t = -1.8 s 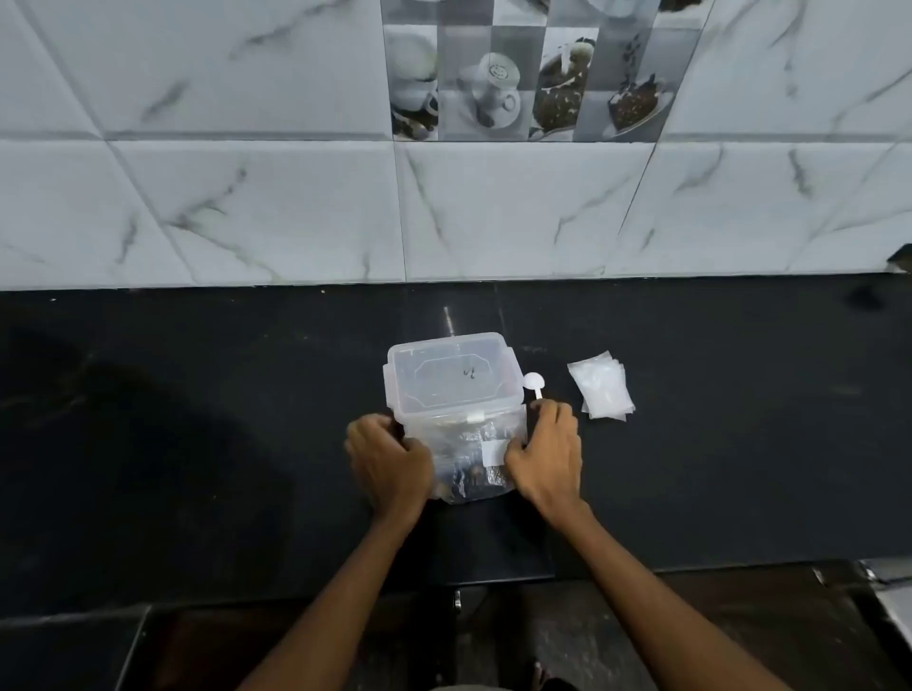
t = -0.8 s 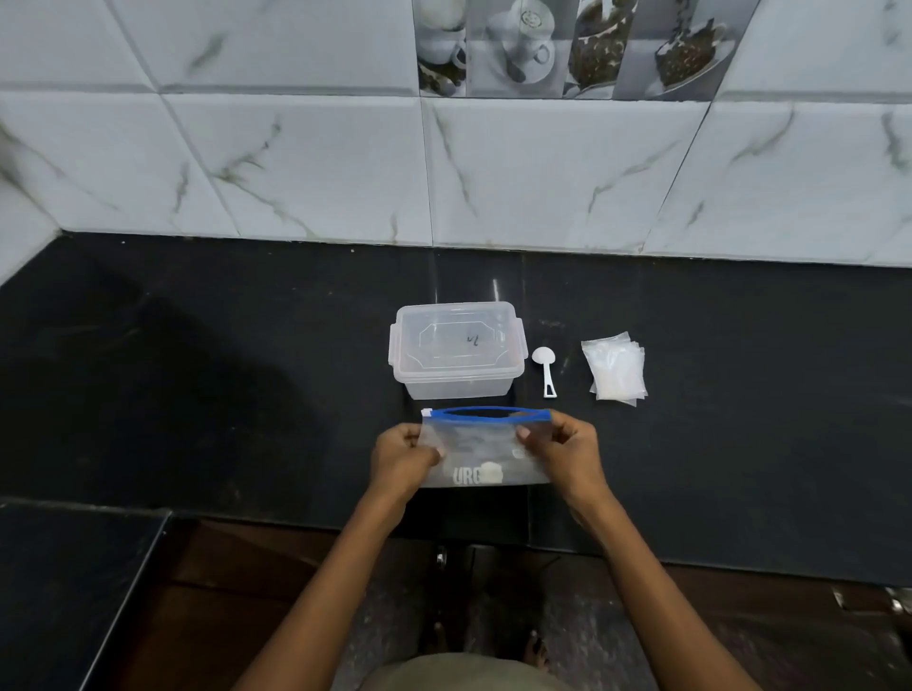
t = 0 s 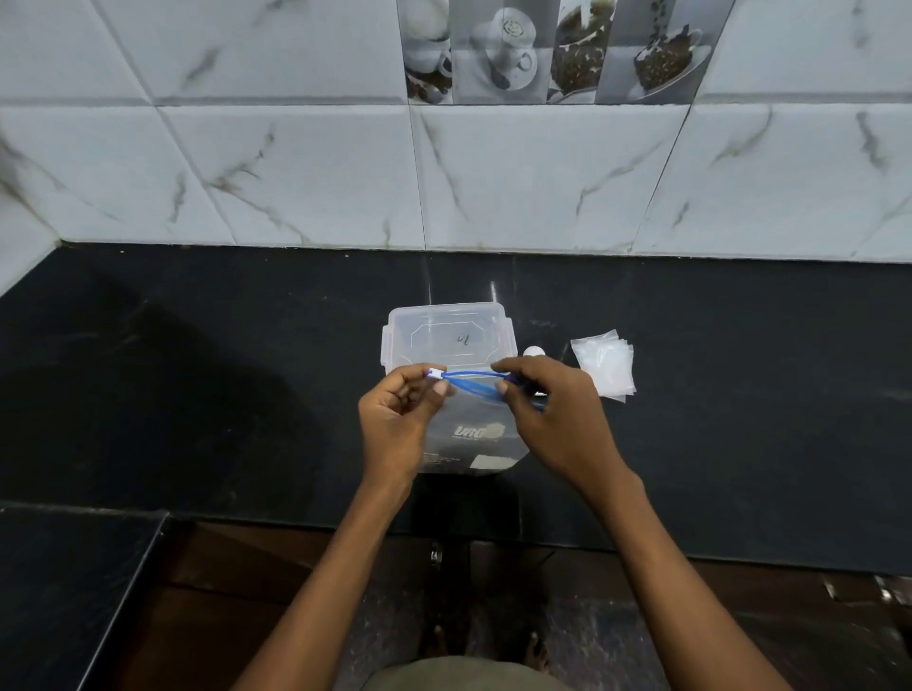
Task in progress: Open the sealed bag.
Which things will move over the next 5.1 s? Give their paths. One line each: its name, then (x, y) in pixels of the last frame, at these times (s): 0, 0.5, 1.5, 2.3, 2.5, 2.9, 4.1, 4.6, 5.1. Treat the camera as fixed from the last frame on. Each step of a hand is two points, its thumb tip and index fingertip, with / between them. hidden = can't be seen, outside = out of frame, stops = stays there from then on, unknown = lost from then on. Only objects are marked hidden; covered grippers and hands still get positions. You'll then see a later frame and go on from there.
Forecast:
clear zip bag with blue seal and black granules: (473, 425) (466, 442) (502, 447) (477, 420) (456, 401) (458, 396) (492, 424) (491, 408) (483, 414)
left hand: (444, 386)/(439, 372) (452, 379)/(456, 375) (488, 371)/(484, 366) (442, 354)/(451, 352) (391, 342)/(395, 342) (405, 345)/(408, 345) (476, 378)/(486, 384) (456, 386)/(464, 393) (439, 427)/(463, 399)
right hand: (506, 382)/(496, 366) (466, 375)/(456, 359) (496, 370)/(485, 368) (503, 366)/(489, 369) (534, 379)/(525, 388) (523, 382)/(517, 375) (491, 386)/(492, 392) (520, 389)/(523, 397) (522, 391)/(507, 384)

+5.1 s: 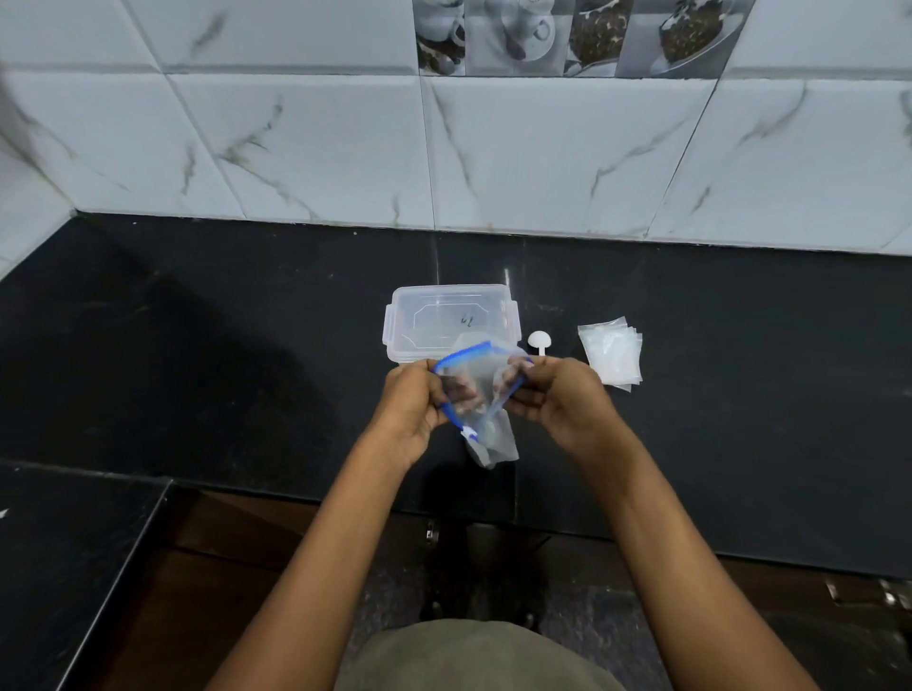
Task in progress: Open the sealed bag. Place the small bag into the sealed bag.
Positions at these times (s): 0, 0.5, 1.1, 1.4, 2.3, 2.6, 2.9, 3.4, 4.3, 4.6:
clear zip bag with blue seal and black granules: (480, 396) (488, 422) (485, 426) (488, 424) (485, 426) (486, 433) (488, 448) (497, 457) (484, 470) (478, 462)
left hand: (435, 407)/(461, 380) (446, 408)/(457, 392) (468, 383)/(479, 390) (459, 386)/(480, 388) (443, 425)/(468, 409) (469, 433)/(465, 408) (441, 449)/(448, 411) (449, 446)/(463, 440) (448, 452)/(468, 446) (431, 452)/(443, 442)
right hand: (522, 375)/(506, 367) (530, 408)/(496, 396) (495, 397)/(491, 389) (512, 408)/(499, 403) (529, 430)/(497, 421) (506, 424)/(522, 395) (518, 444)/(508, 435) (507, 450)/(499, 446) (501, 474)/(498, 446) (513, 475)/(515, 440)

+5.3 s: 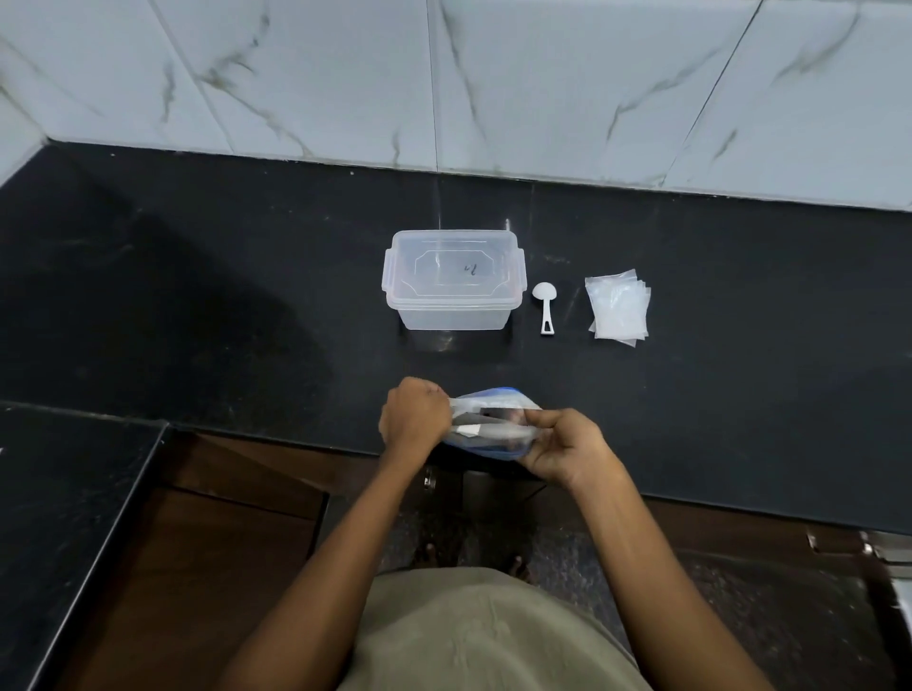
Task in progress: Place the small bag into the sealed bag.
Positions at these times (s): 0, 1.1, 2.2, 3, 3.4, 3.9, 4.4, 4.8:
clear zip bag with blue seal and black granules: (493, 423) (492, 407) (521, 393) (519, 371) (502, 362) (507, 365) (533, 363) (540, 358)
left hand: (430, 402)/(445, 408) (457, 408)/(465, 383) (483, 399)/(506, 369) (484, 376)/(499, 361) (485, 365)/(484, 341) (483, 383)/(495, 342) (516, 375)/(519, 350) (516, 355)/(499, 346)
right hand: (519, 426)/(504, 417) (528, 407)/(534, 393) (544, 403)/(527, 367) (552, 375)/(538, 363) (527, 371)/(522, 351) (516, 384)/(520, 349) (558, 382)/(549, 347) (564, 354)/(581, 346)

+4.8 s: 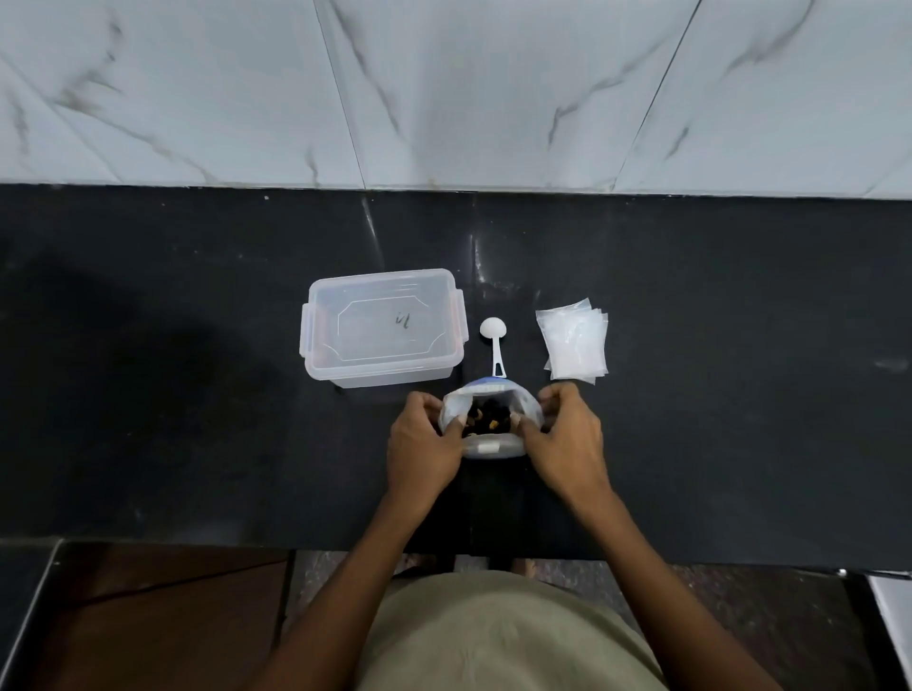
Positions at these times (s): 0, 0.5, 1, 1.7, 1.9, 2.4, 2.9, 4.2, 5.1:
clear zip bag with blue seal and black granules: (490, 419) (490, 440) (488, 441) (486, 442) (479, 443) (476, 439) (467, 433) (469, 442) (476, 443)
left hand: (463, 417)/(443, 409) (445, 445)/(455, 434) (443, 427)/(459, 420) (455, 443)/(452, 417) (447, 440)/(447, 417) (455, 432)/(451, 418) (440, 424)/(438, 413) (442, 401)/(438, 408) (438, 459)/(445, 434)
right hand: (516, 413)/(535, 402) (534, 434)/(525, 427) (540, 452)/(523, 428) (517, 427)/(518, 428) (506, 443)/(515, 429) (489, 427)/(506, 417) (482, 393)/(478, 385) (514, 485)/(494, 480) (515, 445)/(514, 428)

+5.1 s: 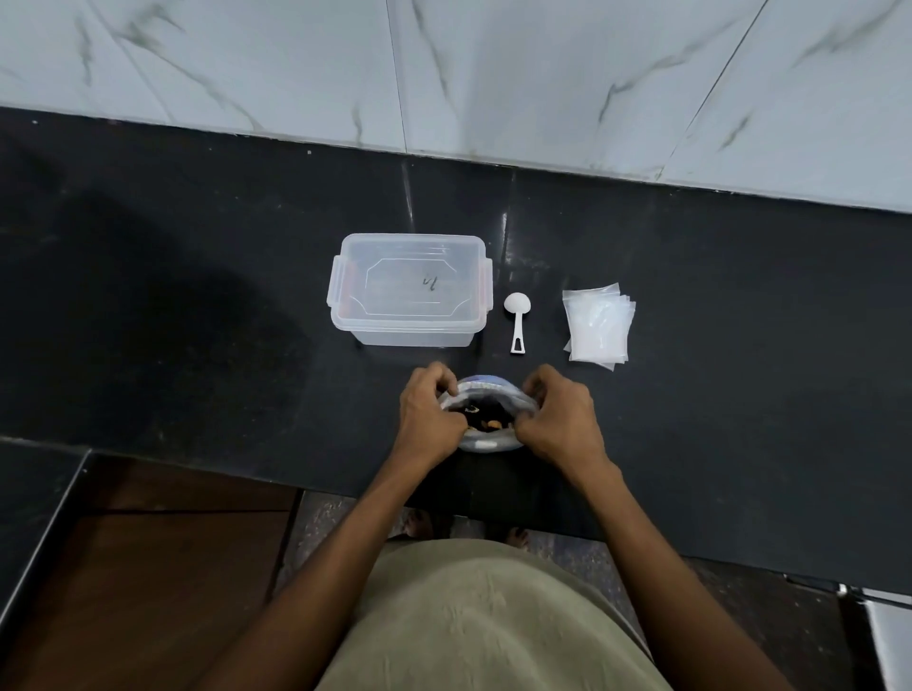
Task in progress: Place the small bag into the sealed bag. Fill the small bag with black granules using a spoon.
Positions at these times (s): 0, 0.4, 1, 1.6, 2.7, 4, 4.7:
clear zip bag with blue seal and black granules: (487, 413) (493, 408) (500, 404) (516, 391) (498, 396) stops
clear lidded plastic container: (410, 288) (410, 288) (410, 288) (410, 288) (436, 244) stops
small clear plastic bag: (598, 325) (598, 325) (598, 325) (598, 325) (591, 308) (525, 325) (477, 332)
left hand: (448, 422)/(458, 398) (467, 430)/(485, 390) (463, 421)/(487, 382) (478, 384)/(497, 364) (478, 308)/(477, 253) (512, 346)/(516, 339) (483, 363)/(491, 355)
right hand: (526, 418)/(527, 401) (526, 416)/(513, 405) (524, 416)/(507, 382) (592, 354)/(586, 330) (583, 336)/(582, 329) (537, 345)/(539, 334) (508, 363)/(490, 351)

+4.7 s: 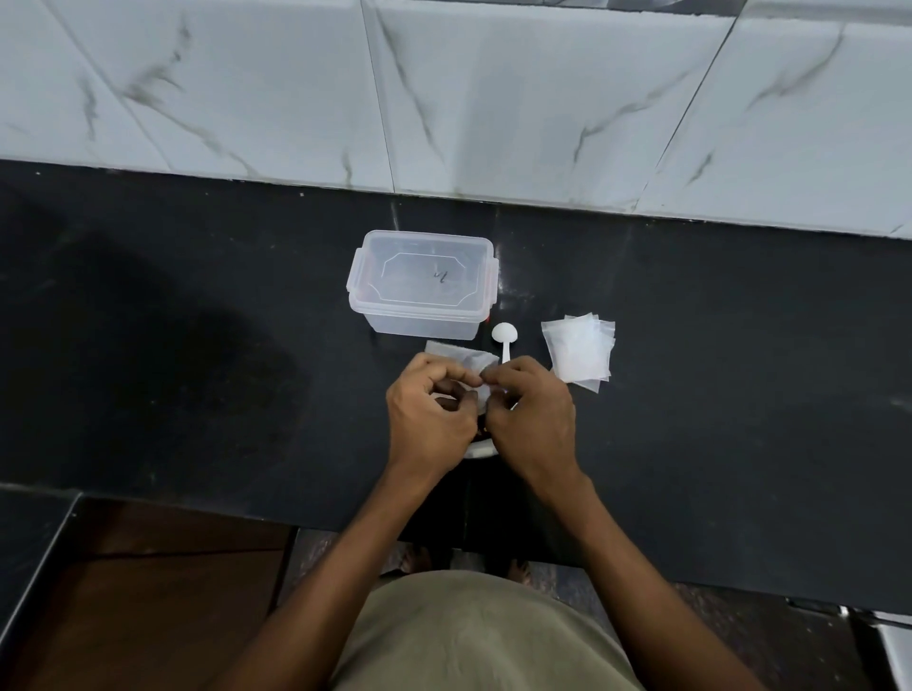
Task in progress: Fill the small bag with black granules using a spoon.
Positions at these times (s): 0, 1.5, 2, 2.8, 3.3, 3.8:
small white plastic spoon: (504, 341) (504, 339) (506, 350) (501, 413) (508, 430) (504, 424)
small clear plastic bag: (463, 363) (430, 383) (427, 403) (444, 419) (451, 410) (448, 420)
left hand: (470, 393)/(477, 385) (459, 404)/(437, 380) (452, 420)/(434, 397) (459, 431)/(433, 412) (466, 426)/(452, 404) (467, 442)/(449, 416)
right hand: (495, 393)/(476, 381) (500, 364)/(516, 360) (521, 368)/(522, 366) (531, 450)/(523, 445) (522, 445)/(525, 455) (522, 439)/(508, 429)

